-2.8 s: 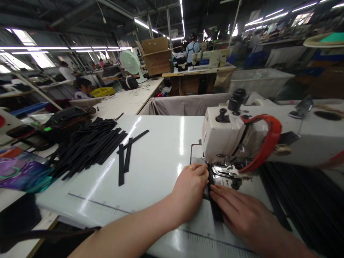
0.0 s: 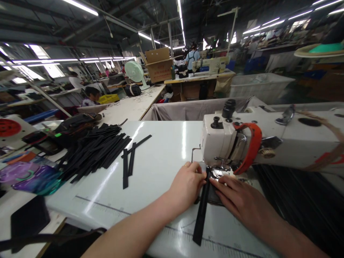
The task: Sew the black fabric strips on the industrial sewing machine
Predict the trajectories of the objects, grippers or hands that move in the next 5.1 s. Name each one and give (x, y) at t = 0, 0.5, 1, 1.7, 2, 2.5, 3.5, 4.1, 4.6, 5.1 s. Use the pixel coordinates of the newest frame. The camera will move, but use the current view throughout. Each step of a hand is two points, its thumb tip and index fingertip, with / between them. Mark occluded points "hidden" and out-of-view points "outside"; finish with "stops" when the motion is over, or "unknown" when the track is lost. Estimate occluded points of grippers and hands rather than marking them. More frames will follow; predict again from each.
black fabric strip: (203, 206) (213, 214) (215, 213) (214, 195) (211, 185) (210, 175) (211, 172) (211, 171) (185, 158) (165, 149)
left hand: (206, 181)/(206, 183) (211, 186)/(211, 183) (212, 184)/(211, 181) (208, 179)/(211, 178) (206, 178)/(211, 181) (213, 188)/(212, 180) (214, 183)/(210, 181) (212, 180)/(210, 179) (217, 183)/(210, 158) (168, 156)/(166, 161)
right hand: (221, 191)/(212, 181) (222, 194)/(215, 185) (222, 191)/(214, 183) (224, 203)/(219, 207) (223, 199)/(216, 201) (225, 191)/(215, 187) (223, 189)/(213, 182) (223, 188)/(212, 181) (223, 190)/(213, 184) (264, 180)/(257, 182)

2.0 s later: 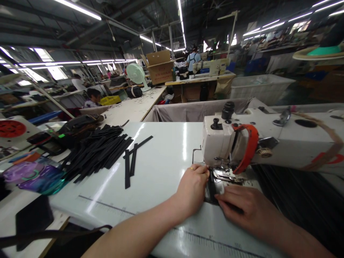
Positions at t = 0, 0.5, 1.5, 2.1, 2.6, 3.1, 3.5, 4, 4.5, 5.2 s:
black fabric strip: (212, 185) (211, 175) (211, 173) (211, 172) (186, 159) (166, 149) (147, 158) stops
black fabric strip: hidden hidden hidden hidden hidden hidden (253, 168) (253, 175) (231, 213) (217, 200)
left hand: (206, 178)/(212, 181) (214, 188)/(212, 180) (214, 183)/(210, 181) (213, 180)/(210, 180) (217, 183)/(211, 159) (169, 157)/(167, 161) (179, 154)/(176, 167) (208, 179)/(200, 188) (234, 207)/(231, 198) (210, 181)/(209, 182)
right hand: (223, 199)/(216, 201) (225, 191)/(215, 187) (223, 189)/(213, 183) (223, 188)/(212, 181) (223, 190)/(213, 184) (264, 181)/(257, 182) (270, 183)/(261, 180) (258, 184)/(256, 183) (233, 217)/(230, 206) (229, 197)/(211, 185)

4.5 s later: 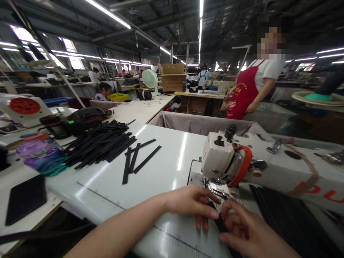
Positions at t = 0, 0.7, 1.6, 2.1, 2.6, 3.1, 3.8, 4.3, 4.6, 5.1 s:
black fabric strip: (220, 224) (209, 211) (206, 210) (207, 203) (207, 188) (207, 183) (207, 183) (206, 183) (196, 167) (198, 216)
left hand: (224, 216)/(222, 210) (204, 192)/(203, 193) (204, 193)/(201, 200) (204, 189)/(202, 197) (206, 194)/(203, 196) (206, 191)/(207, 192) (206, 189)/(205, 191) (203, 183)/(203, 186) (200, 176)/(201, 176) (204, 189)/(199, 185)
right hand: (221, 229)/(220, 219) (220, 210)/(204, 196) (218, 212)/(205, 202) (216, 210)/(207, 208) (215, 204)/(207, 199) (216, 201)/(208, 190) (215, 201)/(207, 192) (215, 201)/(207, 191) (215, 202)/(207, 191) (212, 211)/(201, 200)

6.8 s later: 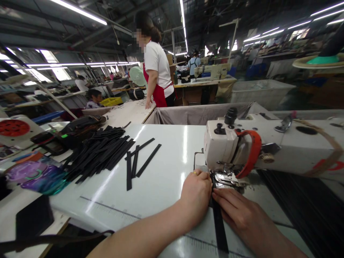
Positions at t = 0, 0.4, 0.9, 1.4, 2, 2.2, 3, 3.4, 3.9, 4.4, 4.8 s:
black fabric strip: (218, 219) (217, 212) (214, 192) (213, 181) (212, 176) (213, 176) (213, 175) (190, 161) (168, 149) (161, 162) (161, 162)
black fabric strip: hidden hidden hidden hidden hidden hidden hidden (265, 180) (254, 194) (223, 218) (221, 224)
left hand: (217, 189)/(214, 185) (212, 181)/(213, 189) (212, 181)/(214, 188) (211, 184)/(213, 190) (212, 181)/(215, 189) (212, 181)/(214, 189) (214, 182)/(216, 190) (219, 185)/(213, 168) (173, 160)/(174, 161) (208, 179)/(210, 180) (210, 184)/(208, 183)
right hand: (225, 203)/(212, 196) (231, 199)/(214, 191) (228, 206)/(218, 211) (230, 195)/(216, 189) (231, 194)/(217, 187) (230, 194)/(216, 187) (227, 195)/(214, 190) (273, 186)/(271, 192) (247, 190)/(240, 186) (229, 213)/(209, 197) (232, 207)/(210, 195)

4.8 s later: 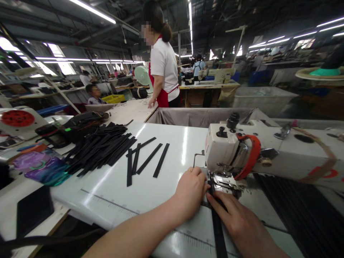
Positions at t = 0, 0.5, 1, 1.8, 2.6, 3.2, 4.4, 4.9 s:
black fabric strip: (217, 224) (216, 225) (216, 223) (214, 208) (211, 183) (211, 179) (208, 204) (213, 206)
left hand: (208, 185)/(206, 184) (210, 184)/(211, 187) (210, 186)/(209, 188) (210, 180)/(209, 185) (209, 182)/(210, 185) (209, 183)/(209, 188) (205, 185)/(205, 179) (212, 190)/(211, 194)
right hand: (228, 208)/(209, 195) (228, 207)/(211, 194) (227, 207)/(210, 195) (228, 198)/(212, 190) (225, 196)/(213, 189) (224, 196)/(212, 189) (221, 206)/(205, 197) (223, 208)/(213, 204)

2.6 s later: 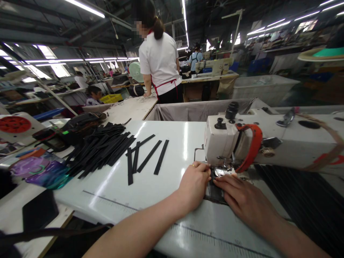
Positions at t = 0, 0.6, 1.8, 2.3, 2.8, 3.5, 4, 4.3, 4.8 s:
black fabric strip: (212, 177) (213, 173) (210, 197) (215, 199) (216, 199) (216, 191) (214, 177) (214, 172) (213, 171)
left hand: (210, 176)/(211, 179) (211, 177)/(211, 181) (206, 179)/(206, 173) (214, 184)/(212, 188) (213, 179)/(215, 189) (213, 179)/(212, 187) (213, 180)/(212, 185) (214, 179)/(215, 187) (215, 178)/(215, 184)
right hand: (227, 189)/(214, 183) (226, 189)/(214, 182) (224, 199)/(207, 191) (226, 201)/(215, 198) (224, 199)/(216, 198) (227, 196)/(216, 196) (227, 193)/(216, 190) (226, 189)/(217, 179) (226, 188)/(216, 180)

